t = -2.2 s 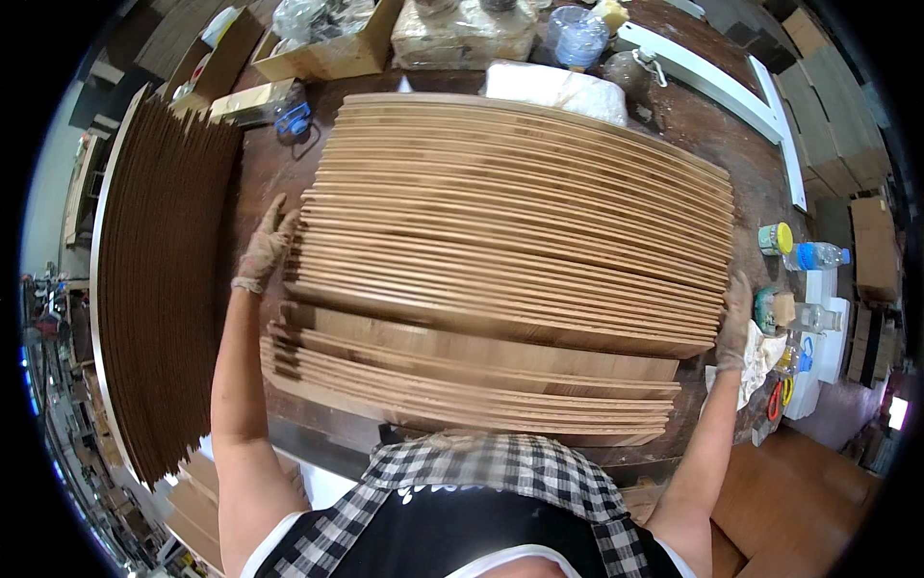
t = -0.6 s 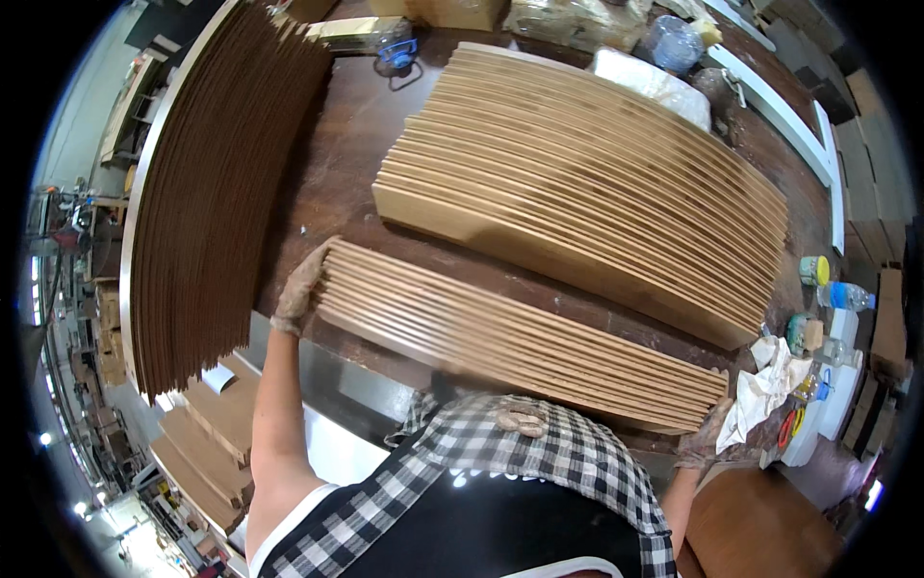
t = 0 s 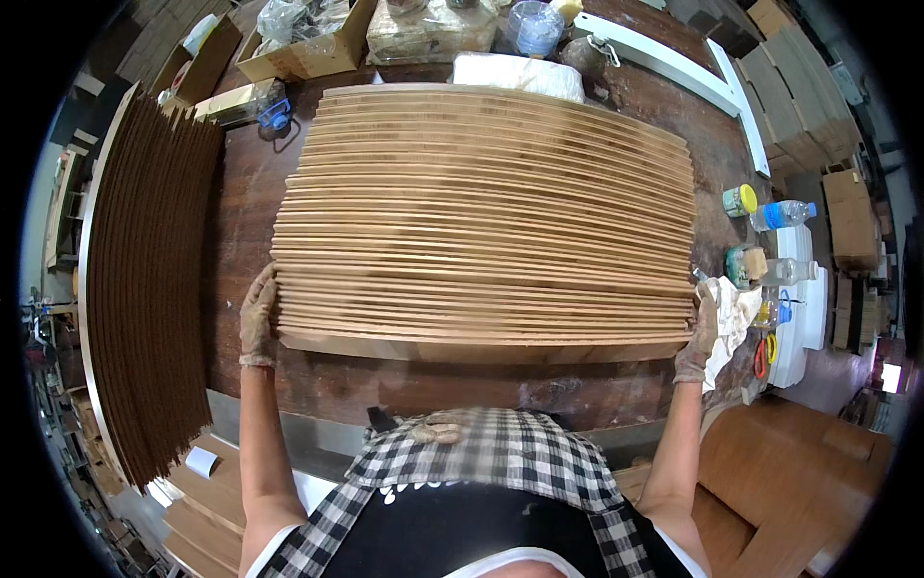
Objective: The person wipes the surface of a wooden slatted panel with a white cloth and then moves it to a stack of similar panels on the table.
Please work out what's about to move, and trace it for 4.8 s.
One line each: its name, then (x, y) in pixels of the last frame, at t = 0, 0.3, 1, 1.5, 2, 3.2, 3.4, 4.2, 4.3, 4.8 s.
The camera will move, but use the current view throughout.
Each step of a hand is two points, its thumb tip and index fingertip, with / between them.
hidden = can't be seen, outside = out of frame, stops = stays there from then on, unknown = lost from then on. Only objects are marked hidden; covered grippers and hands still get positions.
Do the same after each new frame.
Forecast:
large stack of light wooden slats: (491, 195) (491, 195) (491, 195) (494, 206) (506, 219) (486, 214) stops
single light wooden slat: (481, 351) (465, 368) (478, 376) (478, 376) (478, 376) (478, 376) (478, 376) (455, 359) stops
left hand: (267, 280)/(275, 267) (241, 294)/(252, 278) (236, 277)/(259, 255) (238, 237)/(261, 225) (276, 204)/(297, 194) (227, 264)/(235, 247) (249, 327)/(249, 308) (301, 323)/(268, 308) (306, 322)/(268, 298) (314, 321)/(282, 280)
right hand: (706, 305)/(698, 289) (704, 323)/(694, 302) (713, 294)/(702, 272) (700, 258)/(691, 244) (693, 227)/(684, 213) (706, 279)/(708, 262) (680, 335)/(683, 321) (695, 330)/(704, 320) (689, 325)/(695, 313) (688, 321)/(683, 304)

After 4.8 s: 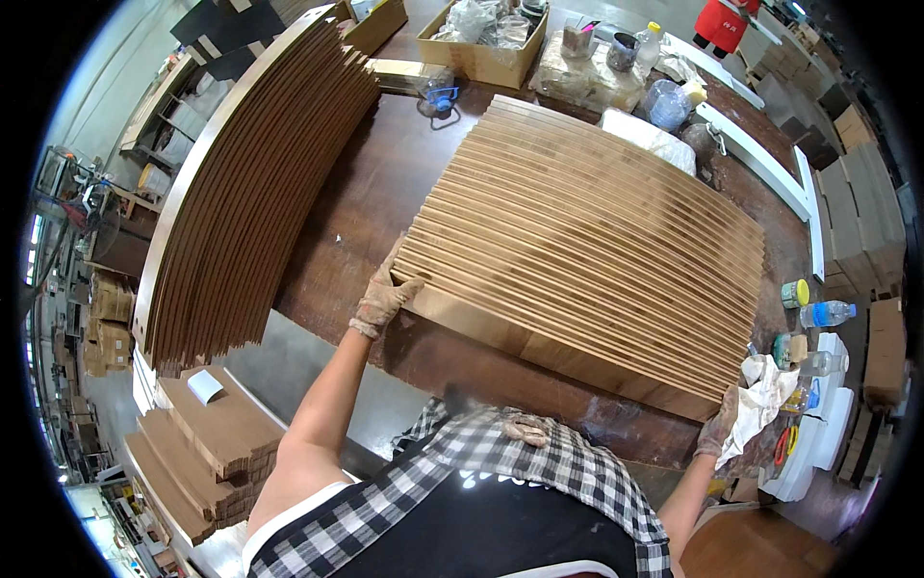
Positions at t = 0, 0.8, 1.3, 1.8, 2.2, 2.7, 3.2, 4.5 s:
single light wooden slat: (549, 355) (562, 372) stops
left hand: (425, 281)/(402, 238) (382, 233)/(370, 208) (418, 225)/(416, 210) (408, 195)/(411, 183) (443, 178)/(443, 177) (442, 163)/(443, 161) (455, 155)/(453, 153) (544, 378)/(570, 345)
right hand: (733, 389)/(731, 375) (748, 376)/(753, 363) (738, 343)/(739, 330) (754, 327)/(752, 321) (746, 311)/(740, 304) (747, 293)/(740, 286) (743, 272)/(746, 267) (591, 380)/(625, 340)

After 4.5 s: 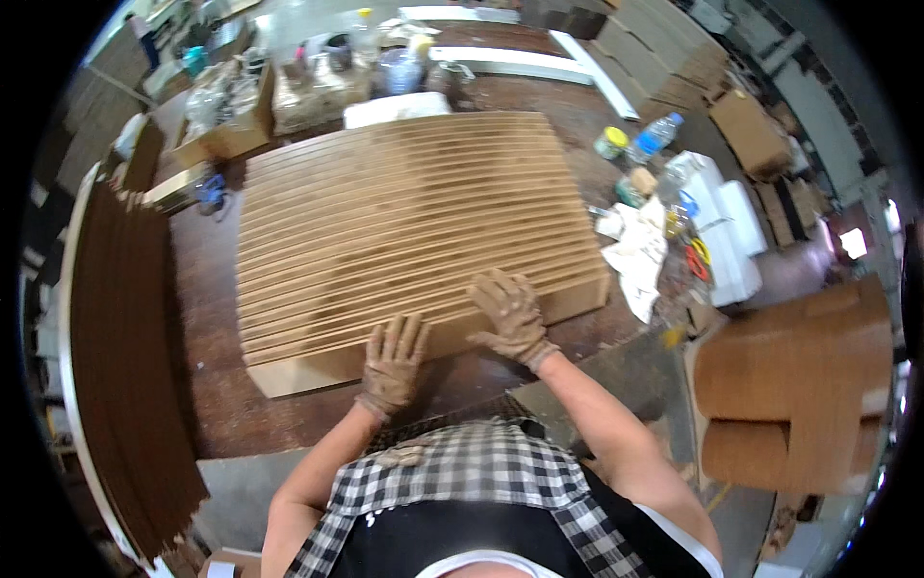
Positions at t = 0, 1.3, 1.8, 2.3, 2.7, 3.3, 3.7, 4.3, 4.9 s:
white cloth: (637, 251) (637, 251) (665, 243) (571, 306) (560, 313) (473, 383) (476, 374) (452, 381) (447, 383)
tan sponge: (642, 182) (642, 182) (642, 182) (642, 182) (642, 182) (642, 182) (645, 187) (518, 240) (556, 228)
left hand: (430, 364)/(427, 323) (430, 366)/(423, 324) (498, 341)/(484, 290) (473, 319)/(484, 303) (559, 340)/(505, 264) (485, 385)/(481, 354) (488, 383)/(488, 357) (459, 380)/(444, 359) (458, 377)/(445, 360)
right hand: (468, 338)/(473, 287) (674, 209)/(674, 202) (688, 227)/(680, 219) (606, 322)/(597, 258) (592, 293)/(583, 286) (583, 282)/(574, 264) (638, 206)/(639, 194) (519, 241)/(520, 209) (553, 224)/(560, 202)

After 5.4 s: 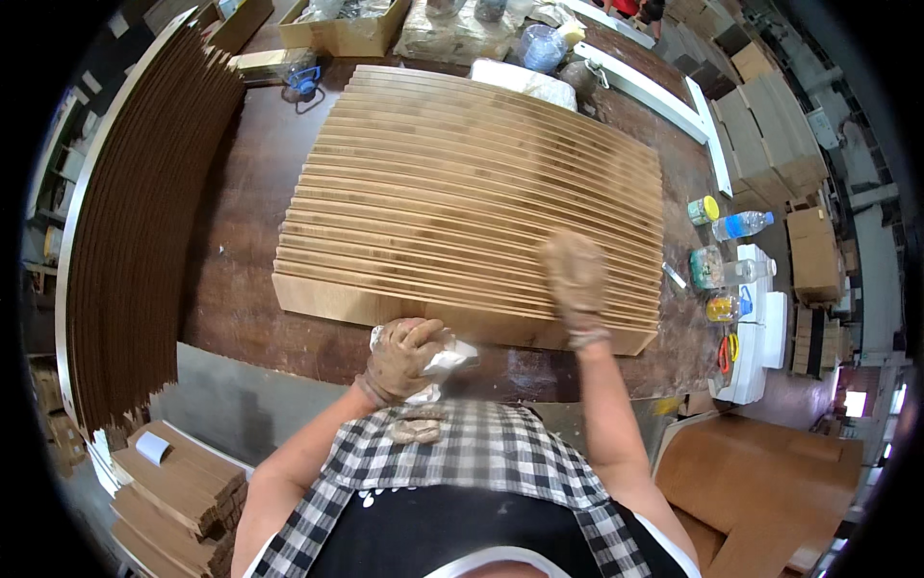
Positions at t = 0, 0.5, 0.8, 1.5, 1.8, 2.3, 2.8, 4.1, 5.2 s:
white cloth: (436, 358) (426, 360) (428, 360) (430, 363) (436, 370) (439, 398) (435, 358) stops
tan sponge: (557, 254) (576, 275) (502, 293) (672, 339) (532, 312) (308, 283) (452, 293) (556, 253) (466, 223)
left hand: (441, 371)/(448, 344) (436, 362)/(444, 333) (432, 356)/(442, 332) (432, 358)/(440, 331) (447, 371)/(447, 337) (459, 369)/(458, 344) (458, 357)/(458, 339) (446, 357)/(456, 334) (425, 375)/(442, 340)
right hand: (531, 252)/(543, 240) (567, 278)/(571, 265) (525, 296)/(527, 280) (669, 335)/(687, 322) (521, 315)/(537, 291) (324, 296)/(303, 278) (434, 298)/(431, 274) (521, 244)/(533, 215) (477, 223)/(481, 217)

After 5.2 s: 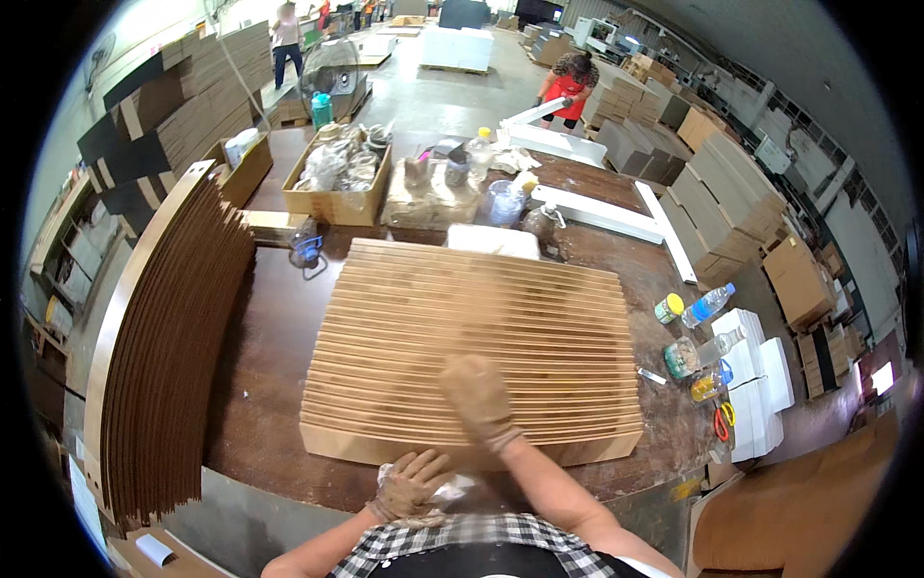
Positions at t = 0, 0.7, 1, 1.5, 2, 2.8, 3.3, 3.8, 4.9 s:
white cloth: (440, 487) (436, 487) (390, 480) (381, 479) stops
tan sponge: (456, 376) (491, 360) (331, 348) (456, 352) (445, 361) (451, 359) (444, 363) (445, 361) (455, 354)
left hand: (440, 505)/(450, 474) (442, 497)/(448, 473) (440, 491)/(452, 473) (431, 497)/(439, 481) (430, 496)/(434, 485) (425, 495)/(438, 482) stops
right hand: (465, 377)/(468, 370) (493, 358)/(492, 349) (337, 351)/(337, 331) (462, 348)/(456, 333) (444, 366)/(452, 339) (451, 357)/(451, 341) (437, 373)/(445, 342) (436, 372)/(443, 341) (456, 347)/(460, 352)

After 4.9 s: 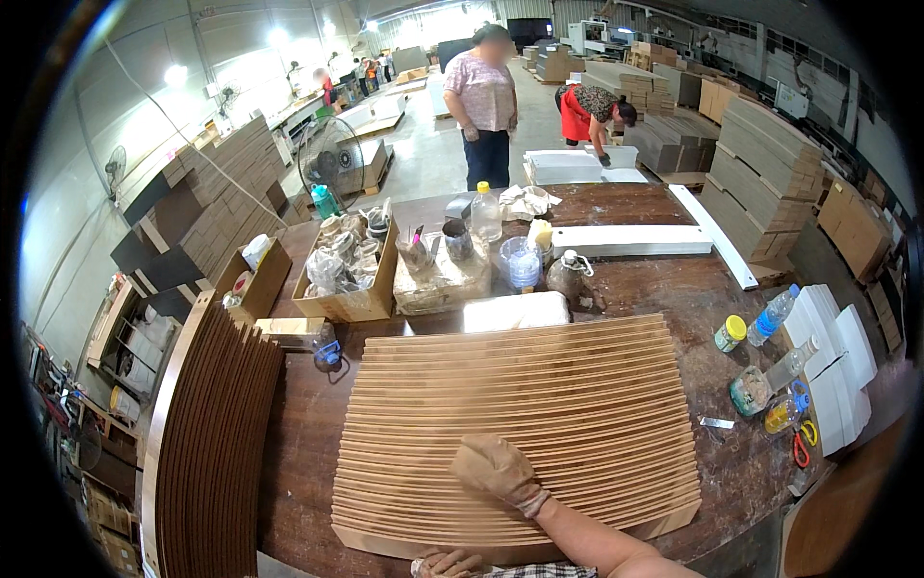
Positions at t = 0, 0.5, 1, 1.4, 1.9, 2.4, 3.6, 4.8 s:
white cloth: (419, 566) (418, 567) (419, 567) (418, 567) (419, 567) (419, 567) (420, 567) outside
tan sponge: (466, 461) (465, 462) (465, 462) (465, 461) (466, 461) (466, 461) (466, 461) (382, 458)
right hand: (465, 456)/(474, 456) (465, 455)/(476, 461) (467, 456)/(478, 459) (466, 455)/(476, 459) (466, 456)/(478, 460) (465, 455)/(477, 461) (466, 459)/(476, 461) (384, 462)/(374, 441)

